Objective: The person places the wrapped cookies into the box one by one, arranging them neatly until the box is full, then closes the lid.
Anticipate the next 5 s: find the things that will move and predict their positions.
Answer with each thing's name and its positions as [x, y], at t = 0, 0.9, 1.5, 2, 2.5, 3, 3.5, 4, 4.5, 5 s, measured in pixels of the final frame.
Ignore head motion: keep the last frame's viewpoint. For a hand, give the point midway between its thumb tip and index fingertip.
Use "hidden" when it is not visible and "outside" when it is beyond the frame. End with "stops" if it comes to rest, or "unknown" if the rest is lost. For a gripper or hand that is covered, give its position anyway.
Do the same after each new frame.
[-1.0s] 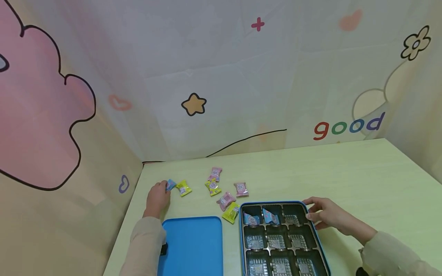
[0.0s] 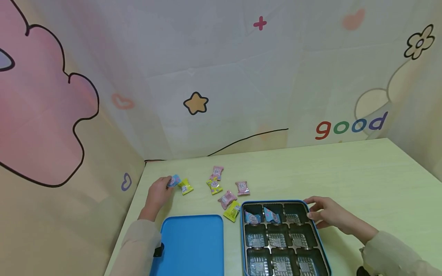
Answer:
blue wrapped cookie: [175, 181] [182, 182] [196, 182] [210, 183] [222, 187] [232, 193] [244, 200] [255, 205] [266, 209] [274, 212]
left hand: [178, 179] [185, 181] [199, 181] [211, 182] [222, 186] [232, 191] [244, 197] [253, 201] [263, 205] [271, 208]

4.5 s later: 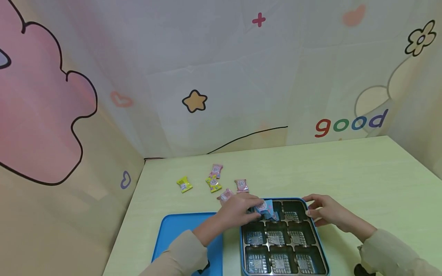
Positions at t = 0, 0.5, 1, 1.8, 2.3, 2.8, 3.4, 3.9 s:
blue wrapped cookie: [264, 207] [274, 210] [280, 211] [288, 210] [293, 210] [293, 212] stops
left hand: [262, 203] [270, 206] [276, 206] [285, 206] [286, 209] [289, 211] [292, 209] [292, 208]

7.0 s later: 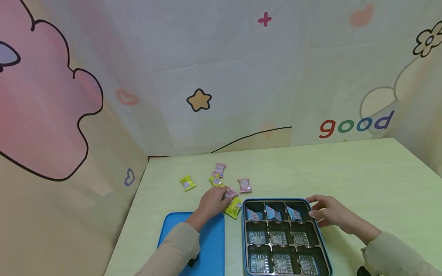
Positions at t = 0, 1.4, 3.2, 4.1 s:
pink wrapped cookie: [231, 194] [229, 198] [230, 196] [236, 203]
left hand: [233, 190] [232, 194] [231, 197] [237, 199]

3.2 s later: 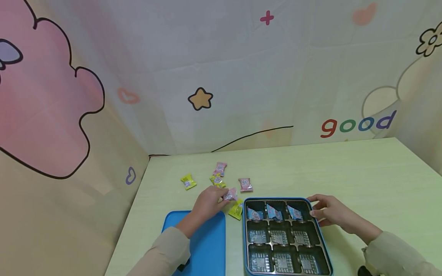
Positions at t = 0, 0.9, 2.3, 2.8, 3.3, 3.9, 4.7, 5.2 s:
pink wrapped cookie: [231, 195] [237, 202] [251, 219] [254, 225] [256, 229] [260, 233] stops
left hand: [232, 196] [238, 198] [250, 215] [253, 220] [255, 222] [259, 226] stops

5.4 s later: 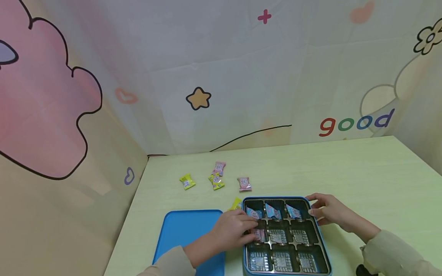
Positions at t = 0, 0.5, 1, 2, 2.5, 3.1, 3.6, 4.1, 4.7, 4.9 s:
left hand: [258, 224] [255, 212] [251, 203] [246, 192] [242, 189] [243, 188] [245, 187] [245, 187] [243, 185] [243, 183]

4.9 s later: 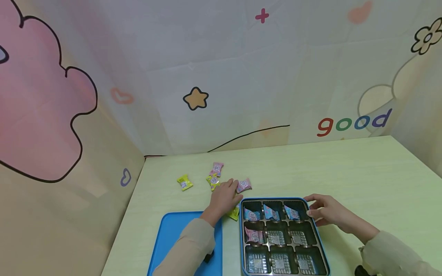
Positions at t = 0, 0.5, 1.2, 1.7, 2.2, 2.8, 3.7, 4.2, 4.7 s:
pink wrapped cookie: [244, 186] [244, 185] [245, 185] [244, 186] [241, 187] [239, 185] [241, 189] [248, 196] [252, 202]
left hand: [241, 184] [241, 183] [242, 185] [240, 184] [239, 183] [237, 183] [240, 187] [245, 192] [249, 199]

